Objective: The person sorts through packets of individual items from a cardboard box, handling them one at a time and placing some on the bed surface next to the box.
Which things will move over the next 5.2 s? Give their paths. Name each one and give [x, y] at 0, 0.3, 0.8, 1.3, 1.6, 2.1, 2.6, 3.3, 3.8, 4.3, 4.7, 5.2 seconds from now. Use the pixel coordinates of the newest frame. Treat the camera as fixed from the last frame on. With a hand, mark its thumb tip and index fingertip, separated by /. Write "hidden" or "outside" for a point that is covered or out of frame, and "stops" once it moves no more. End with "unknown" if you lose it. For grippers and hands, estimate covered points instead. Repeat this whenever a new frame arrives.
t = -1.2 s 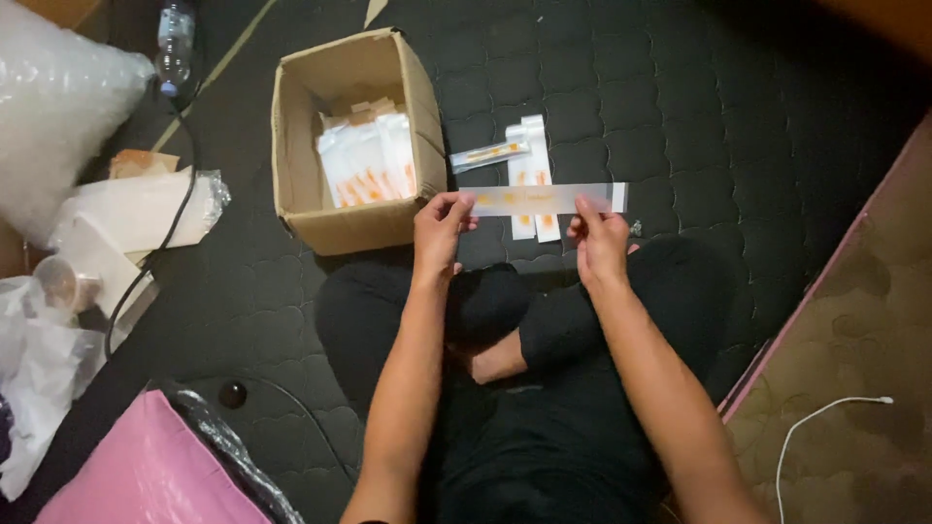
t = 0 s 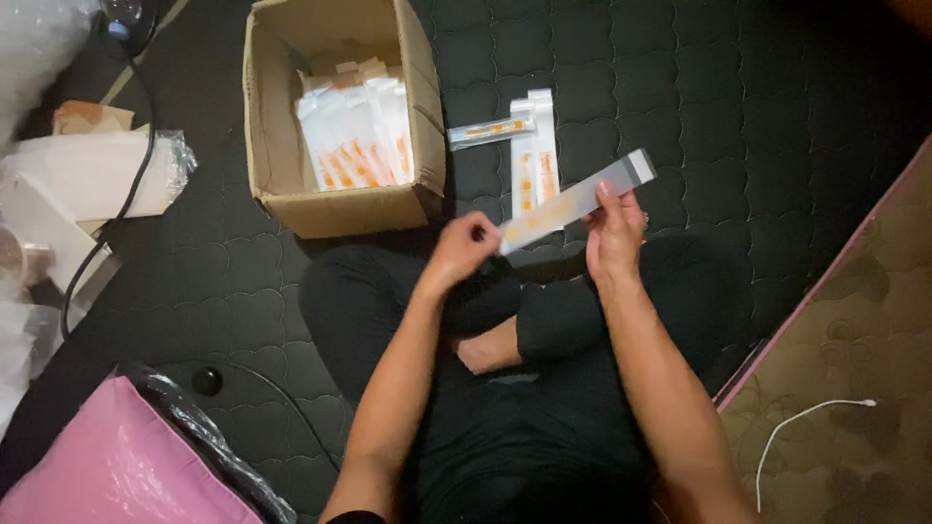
long translucent plastic packet with orange print: [574, 204] [548, 202] [501, 190] [505, 187] [539, 189] [513, 194] [512, 195] [537, 176] [553, 217] [525, 214] stops
left hand: [496, 242]/[495, 236] [533, 213]/[529, 191] [498, 128]/[493, 135] [497, 133]/[495, 139] [533, 174]/[532, 176] [509, 136]/[506, 141] [511, 136]/[510, 139] [485, 150]/[483, 150] [526, 225]/[520, 224] [465, 217]/[459, 222] stops
right hand: [602, 183]/[606, 183] [537, 211]/[545, 211] [504, 265]/[507, 254] [528, 247]/[523, 254] [543, 224]/[558, 195] [515, 268]/[519, 258] [516, 269]/[522, 265] [601, 214]/[608, 215] [545, 224]/[550, 221] [596, 201]/[600, 208] stops

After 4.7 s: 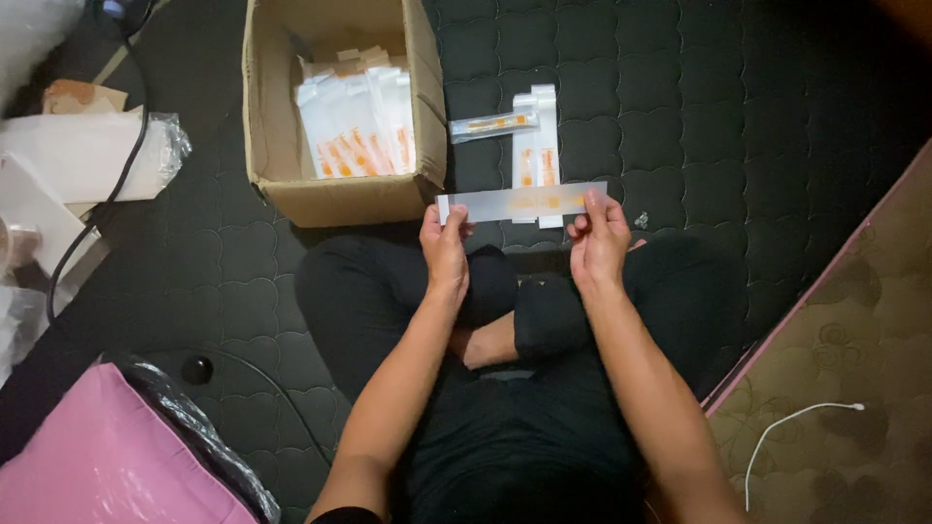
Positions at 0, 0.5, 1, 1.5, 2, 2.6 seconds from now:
long translucent plastic packet with orange print: [521, 204] [521, 205] [520, 222] [518, 223] [510, 163] [517, 162]
left hand: [464, 206]/[458, 212] [465, 209]/[458, 213] [540, 234]/[521, 221] [524, 200]/[528, 211] [497, 86]/[516, 89] [510, 87]/[527, 89]
right hand: [593, 191]/[597, 198] [589, 193]/[596, 199] [516, 222]/[514, 205] [519, 222]/[520, 219] [524, 227]/[521, 216] [526, 225]/[523, 214]

